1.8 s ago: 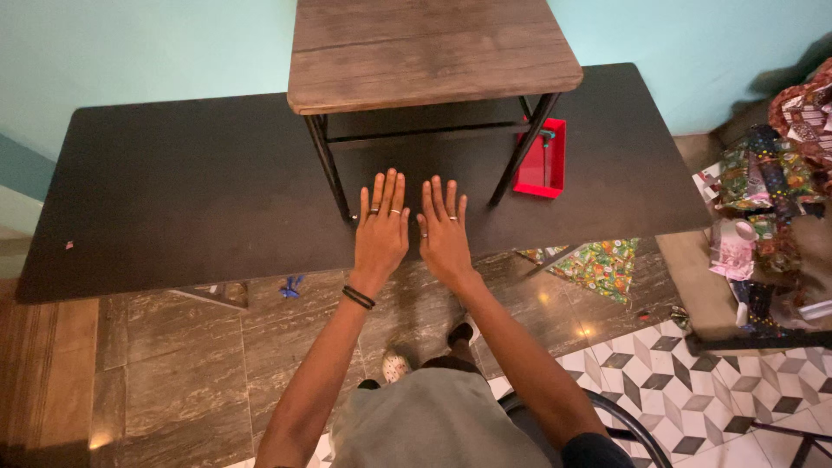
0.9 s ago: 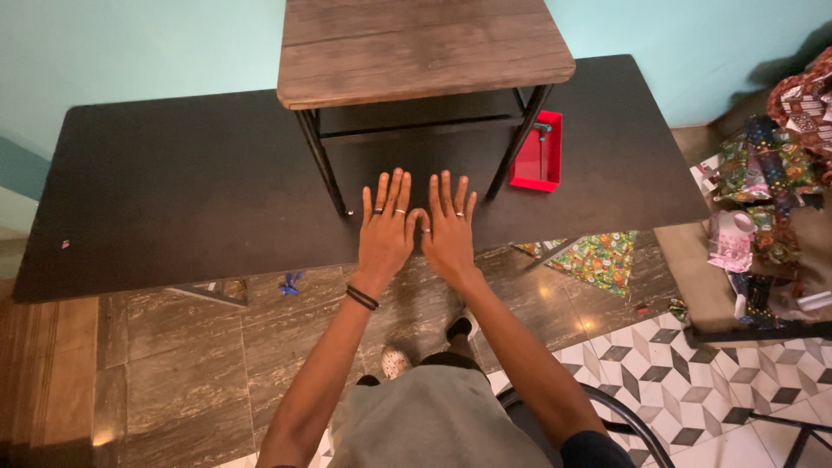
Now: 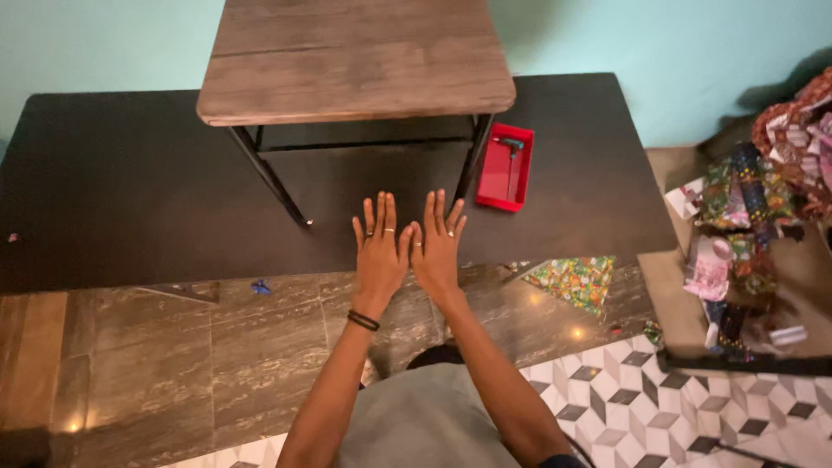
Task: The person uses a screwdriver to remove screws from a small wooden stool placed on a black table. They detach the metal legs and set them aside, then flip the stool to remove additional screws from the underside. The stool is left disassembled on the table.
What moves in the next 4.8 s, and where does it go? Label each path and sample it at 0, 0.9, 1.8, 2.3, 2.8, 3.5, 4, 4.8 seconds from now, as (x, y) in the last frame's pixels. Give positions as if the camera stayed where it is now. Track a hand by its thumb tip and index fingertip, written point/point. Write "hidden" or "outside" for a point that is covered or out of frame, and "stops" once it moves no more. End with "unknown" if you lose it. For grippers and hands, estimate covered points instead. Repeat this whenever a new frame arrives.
teal and black T-handle screwdriver: (512, 156) (512, 156) (512, 156) (512, 156) (512, 156) (507, 147) (484, 173) (495, 151)
left hand: (409, 229)/(387, 198) (461, 218)/(445, 206) (456, 225)/(457, 234) (468, 192)/(437, 184) (495, 205)/(462, 204) (489, 216)/(473, 218) (489, 160)/(485, 156) (481, 154)/(481, 150)
right hand: (415, 227)/(433, 196) (481, 219)/(474, 200) (495, 207)/(496, 191) (525, 215)/(528, 211) (508, 205)/(510, 178) (503, 191)/(500, 185) (496, 216)/(490, 210) (497, 150)/(484, 138)

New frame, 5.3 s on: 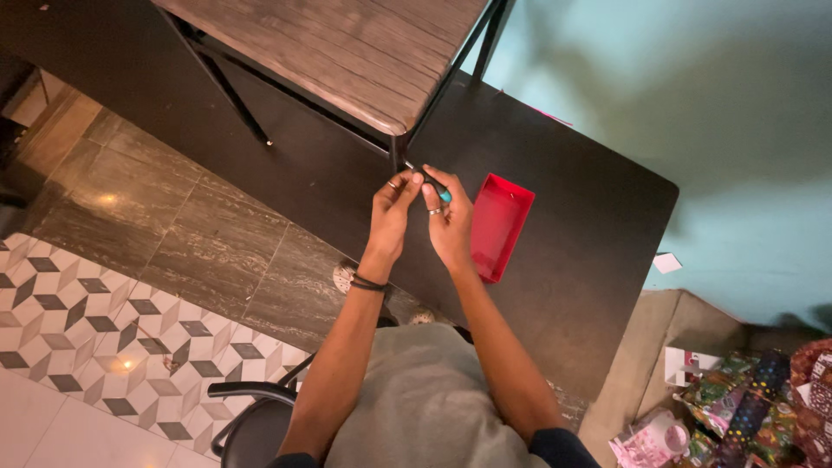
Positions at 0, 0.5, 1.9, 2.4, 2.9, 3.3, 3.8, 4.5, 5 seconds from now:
teal and black T-handle screwdriver: (433, 189) (425, 185) (409, 178) (405, 192) (407, 196) (404, 198) (411, 201) (417, 197) (417, 185)
left hand: (417, 178)/(424, 179) (394, 175)/(376, 178) (376, 141)/(405, 175) (378, 138)/(400, 177) (388, 145)/(411, 177) (391, 144)/(412, 176) (397, 142)/(415, 171) (396, 148)/(412, 175) (390, 148)/(405, 177)
right hand: (425, 186)/(427, 171) (412, 186)/(418, 169) (432, 186)/(442, 182) (413, 195)/(426, 193) (421, 184)/(429, 188) (420, 183)/(428, 190) (429, 179)/(434, 190) (436, 174)/(432, 190) (440, 177)/(436, 192)

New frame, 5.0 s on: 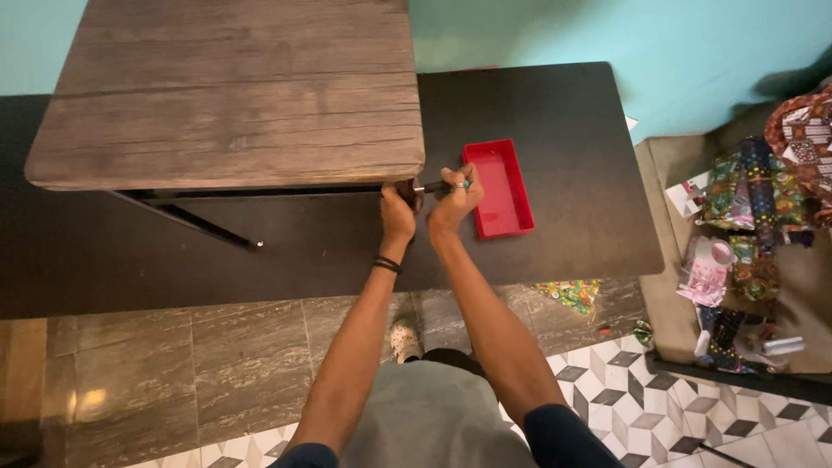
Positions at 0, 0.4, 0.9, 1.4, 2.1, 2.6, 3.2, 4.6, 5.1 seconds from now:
teal and black T-handle screwdriver: (446, 189) (446, 191) (451, 190) (450, 180) (453, 172) (457, 197) (462, 191) (459, 194) (469, 180)
left hand: (384, 175)/(411, 192) (386, 171)/(420, 186) (388, 169)/(418, 176) (386, 171)/(411, 175) (380, 168)/(414, 180) (379, 166)/(414, 184) (431, 189)/(425, 184) (437, 199)/(429, 196) (439, 206)/(430, 189)
right hand: (449, 171)/(454, 185) (465, 171)/(443, 187) (460, 167)/(447, 179) (463, 166)/(461, 170) (449, 183)/(444, 146) (465, 206)/(447, 200) (464, 200)/(452, 190) (466, 201)/(460, 186) (464, 199)/(466, 177)

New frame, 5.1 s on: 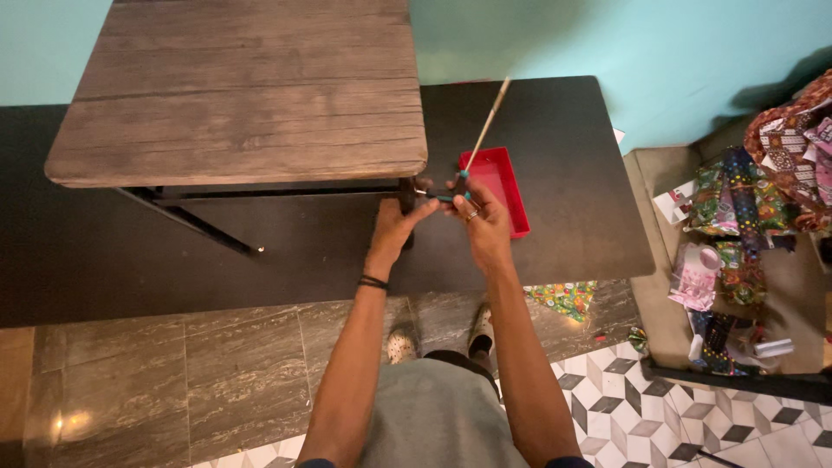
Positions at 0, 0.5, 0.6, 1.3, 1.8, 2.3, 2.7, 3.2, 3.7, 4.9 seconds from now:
teal and black T-handle screwdriver: (462, 179) (449, 201) (449, 200) (449, 194) (446, 183) (451, 171) (446, 203) (444, 189) (452, 178) (452, 174)
left hand: (433, 204)/(424, 190) (426, 204)/(433, 208) (431, 194)/(436, 204) (431, 193)/(433, 191) (432, 198)/(433, 193) (425, 195)/(431, 199) (425, 190)/(430, 198) (428, 191)/(435, 183) stops
right hand: (457, 197)/(458, 178) (457, 207)/(451, 191) (456, 207)/(450, 192) (449, 203)/(456, 198) (459, 187)/(452, 178) (450, 190)/(453, 167) (454, 207)/(447, 189) (445, 197)/(453, 174) stops

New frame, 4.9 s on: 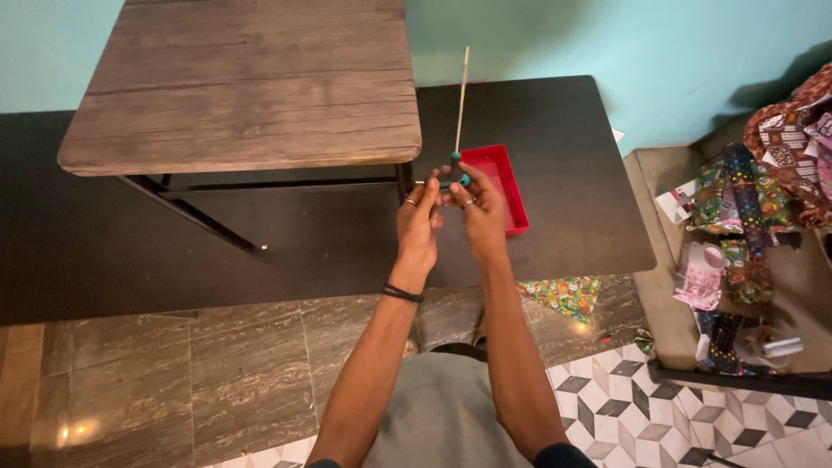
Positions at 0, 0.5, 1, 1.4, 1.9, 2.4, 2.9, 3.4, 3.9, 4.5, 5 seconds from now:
teal and black T-handle screwdriver: (455, 166) (450, 188) (452, 172) (455, 167) (445, 188) (452, 171) (448, 190) (450, 188) (448, 187) (490, 190) (505, 208)
small dark screw: hidden hidden hidden hidden hidden hidden hidden (417, 181) (413, 177) (448, 175) (469, 185)
left hand: (433, 183)/(440, 177) (430, 184)/(437, 177) (430, 188)/(436, 180) (429, 187)/(434, 182) (428, 185)/(434, 180) (429, 188)/(435, 180) (425, 184)/(432, 180) (417, 186)/(425, 176) (414, 180)/(421, 173) (463, 180)/(470, 175) (473, 187)/(480, 187)
right hand: (453, 187)/(458, 164) (459, 195)/(462, 173) (457, 177)/(455, 170) (454, 187)/(458, 166) (460, 195)/(470, 170) (463, 181)/(465, 168) (462, 188)/(456, 177) (455, 191)/(458, 175) (452, 191)/(452, 176) (494, 197)/(496, 180) (509, 206)/(505, 195)

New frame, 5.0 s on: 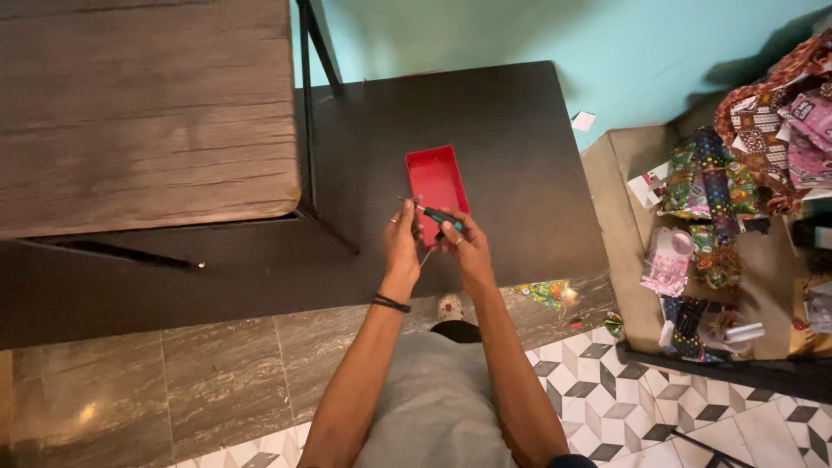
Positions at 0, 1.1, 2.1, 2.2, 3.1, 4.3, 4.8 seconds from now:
teal and black T-handle screwdriver: (442, 226) (501, 231) (447, 230) (436, 245) (142, 357) (53, 222) (54, 226)
small dark screw: (406, 202) (435, 205) (454, 199) (454, 199) (454, 199) hidden hidden
left hand: (408, 204)/(419, 203) (442, 197)/(434, 207) (450, 235)/(433, 208) (444, 252)/(427, 227) (152, 355)/(151, 344) (74, 221)/(81, 209) (72, 230)/(82, 220)
right hand: (446, 225)/(444, 212) (496, 208)/(488, 205) (454, 203)/(440, 212) (439, 217)/(428, 227) (188, 312)/(188, 307) (100, 225)/(114, 211) (89, 233)/(109, 224)

